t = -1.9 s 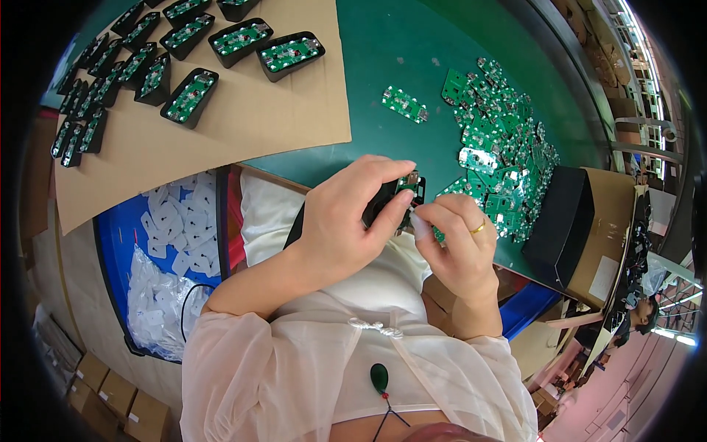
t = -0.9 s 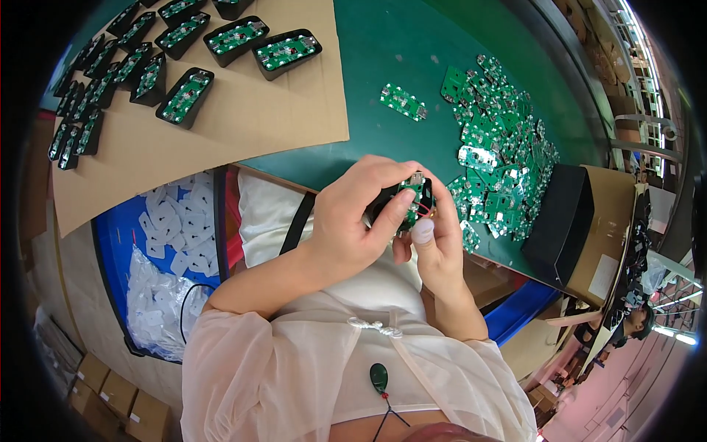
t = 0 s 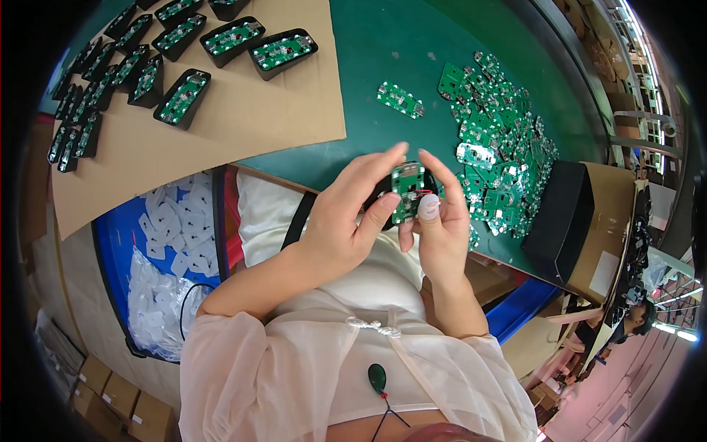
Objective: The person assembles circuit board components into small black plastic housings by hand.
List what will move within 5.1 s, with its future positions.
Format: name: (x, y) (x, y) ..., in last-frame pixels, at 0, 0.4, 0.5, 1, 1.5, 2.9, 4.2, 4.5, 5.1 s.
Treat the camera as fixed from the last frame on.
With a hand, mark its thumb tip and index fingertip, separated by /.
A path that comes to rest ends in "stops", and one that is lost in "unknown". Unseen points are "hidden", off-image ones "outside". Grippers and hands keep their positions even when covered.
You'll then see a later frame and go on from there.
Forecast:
black plastic housing: (402, 192) (411, 194) (406, 195) (400, 196) (402, 196) (411, 185) outside hidden hidden
green circuit board: (407, 192) (408, 202) (407, 205) (383, 235) (417, 202) (421, 186) outside hidden hidden
black plastic housing: hidden hidden hidden hidden hidden hidden outside outside (395, 212)
left hand: (398, 201)/(402, 156) (389, 219)/(411, 161) (377, 213)/(402, 160) (402, 205)/(398, 176) (398, 204)/(402, 167) (400, 194)/(403, 155) outside outside (381, 236)/(386, 184)
right hand: (419, 191)/(422, 156) (420, 208)/(443, 170) (424, 213)/(447, 180) (401, 246)/(397, 232) (427, 219)/(428, 202) (394, 208)/(434, 151) (418, 181)/(411, 168) (439, 174)/(456, 142) (403, 206)/(405, 187)

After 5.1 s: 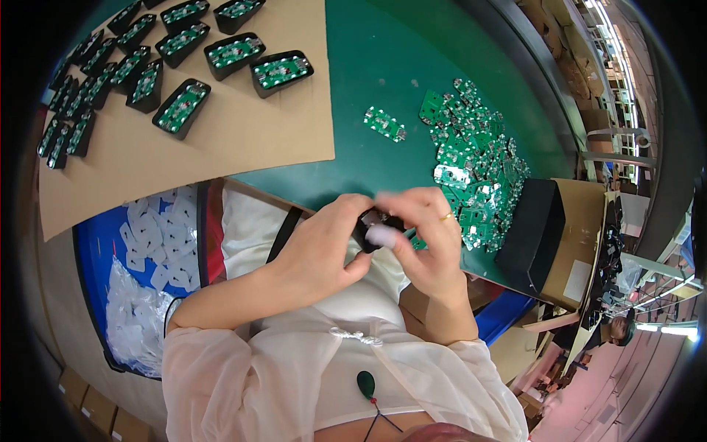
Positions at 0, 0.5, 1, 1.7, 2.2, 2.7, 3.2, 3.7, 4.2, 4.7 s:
black plastic housing: (378, 228) (361, 220) (362, 210) (368, 195) (378, 194) (387, 199) (382, 207) (387, 197) (388, 198) (374, 206)
green circuit board: (384, 124) (384, 124) (408, 161) (422, 165) (380, 208) (395, 205) (387, 211) (394, 207) (393, 207) (390, 225)
left hand: (363, 251)/(369, 202) (356, 221)/(364, 193) (365, 204)/(367, 189) (367, 189)/(370, 176) (372, 196)/(376, 174) (388, 211)/(394, 183) (385, 212)/(394, 185) (385, 211)/(395, 203) (386, 210)/(396, 201) (387, 209)/(387, 202)
right hand: (385, 222)/(387, 205) (392, 133)/(398, 103) (406, 149)/(408, 130) (436, 176)/(439, 160) (390, 229)/(418, 196) (403, 218)/(425, 194) (402, 214)/(405, 206) (408, 213)/(413, 204) (398, 219)/(408, 210) (397, 215)/(405, 202)

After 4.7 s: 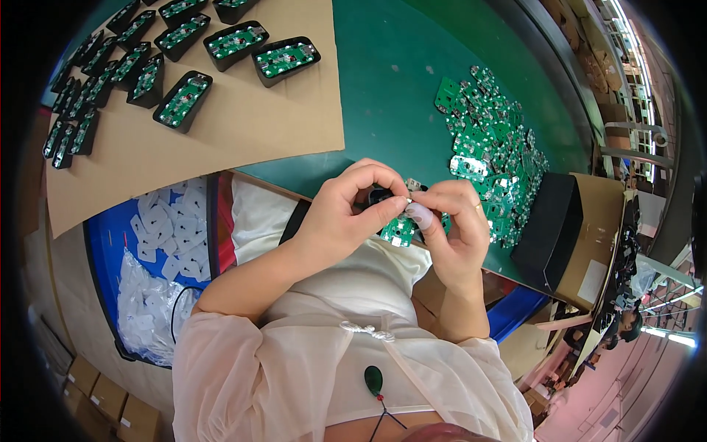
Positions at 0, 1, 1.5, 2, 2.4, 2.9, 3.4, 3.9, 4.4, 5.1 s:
black plastic housing: (387, 199) (394, 195) (396, 196) (401, 197) (401, 195) (400, 197) (405, 197) (408, 196) (394, 204) (409, 201)
green circuit board: (402, 219) (406, 199) (407, 199) (412, 200) (412, 197) (411, 199) (415, 201) (415, 201) (386, 240) (422, 213)
left hand: (400, 202)/(400, 195) (397, 199)/(398, 169) (398, 200)/(398, 173) unknown
right hand: (411, 208)/(418, 196) (412, 217)/(416, 205) (411, 216)/(418, 205) (411, 218)/(423, 211) (412, 216)/(421, 210) (413, 220)/(419, 209) (415, 222)/(429, 174) (418, 201)/(430, 170) (400, 253)/(412, 234) (426, 227)/(432, 213)

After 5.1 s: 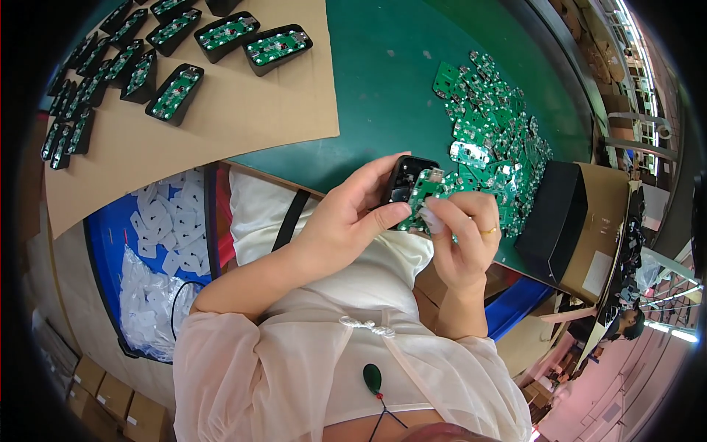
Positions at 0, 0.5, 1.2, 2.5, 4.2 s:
black plastic housing: (408, 188) (404, 188) (403, 187) outside outside
green circuit board: (422, 200) (413, 191) (412, 190) outside outside
green circuit board: (445, 78) (445, 78) (445, 78) (445, 78) (428, 74)
left hand: (407, 206)/(409, 156) (407, 206)/(402, 153) (405, 203)/(402, 155) outside unknown
right hand: (426, 215)/(432, 200) (420, 212)/(418, 193) (421, 214)/(419, 193) (427, 169)/(427, 143) (451, 84)/(447, 68)

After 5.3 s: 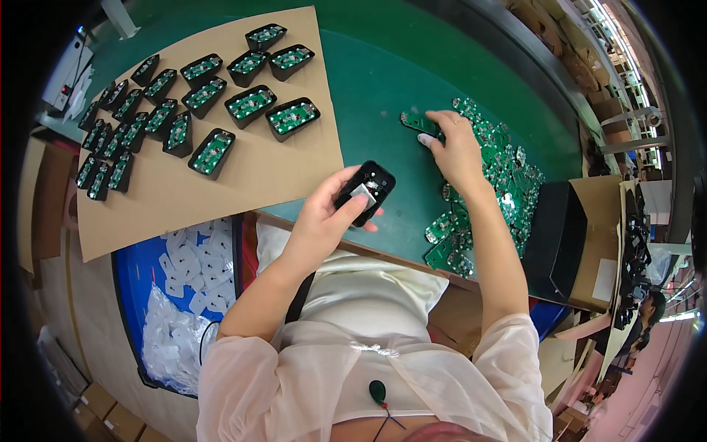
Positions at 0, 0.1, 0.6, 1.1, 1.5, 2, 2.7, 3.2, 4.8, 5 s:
black plastic housing: (365, 193) (364, 196) (372, 186) (387, 191) (387, 197) (381, 197) (392, 223) (392, 221) (382, 212) (379, 214)
green circuit board: (419, 122) (417, 121) (409, 192) (397, 198) (394, 197) (399, 208) (410, 230) (400, 223) (380, 237) (382, 241)
left hand: (366, 193)/(369, 168) (366, 190)/(370, 169) (375, 181)/(378, 164) (384, 187)/(388, 169) (396, 194)/(395, 181) (383, 203)/(392, 190) (399, 221)/(405, 211) (392, 220)/(401, 189) (380, 218)/(383, 185) (384, 219)/(389, 192)
right hand: (429, 131)/(432, 116) (429, 128)/(431, 117) (431, 198)/(441, 169) (418, 205)/(428, 181) (411, 206)/(420, 186) (411, 214)/(415, 203) (416, 226)/(422, 217) (414, 237)/(419, 226) (401, 245)/(411, 227) (395, 255)/(391, 240)

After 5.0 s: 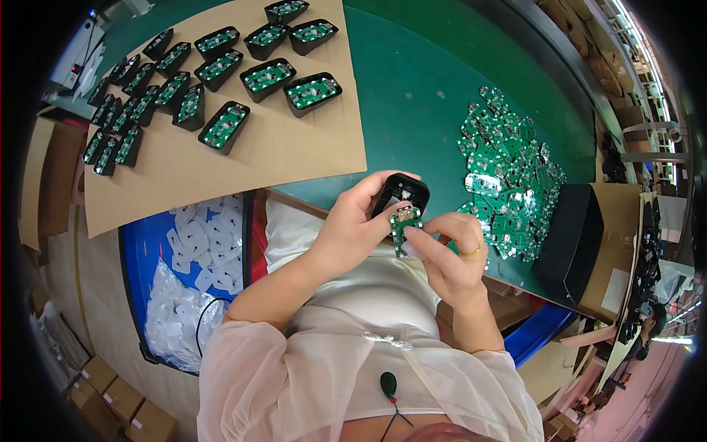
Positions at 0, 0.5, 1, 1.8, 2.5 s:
black plastic housing: (401, 200) (419, 209) (419, 207) (414, 202) (363, 118)
green circuit board: (405, 230) (421, 211) (423, 207) (416, 201) (369, 117)
left hand: (406, 205)/(413, 177) (413, 215)/(416, 176) (419, 220)/(417, 179) (408, 206)/(408, 174) (346, 109)/(340, 76)
right hand: (414, 244)/(413, 229) (430, 223)/(434, 211) (433, 223)/(432, 210) (415, 218)/(428, 173) (421, 181)/(425, 119)

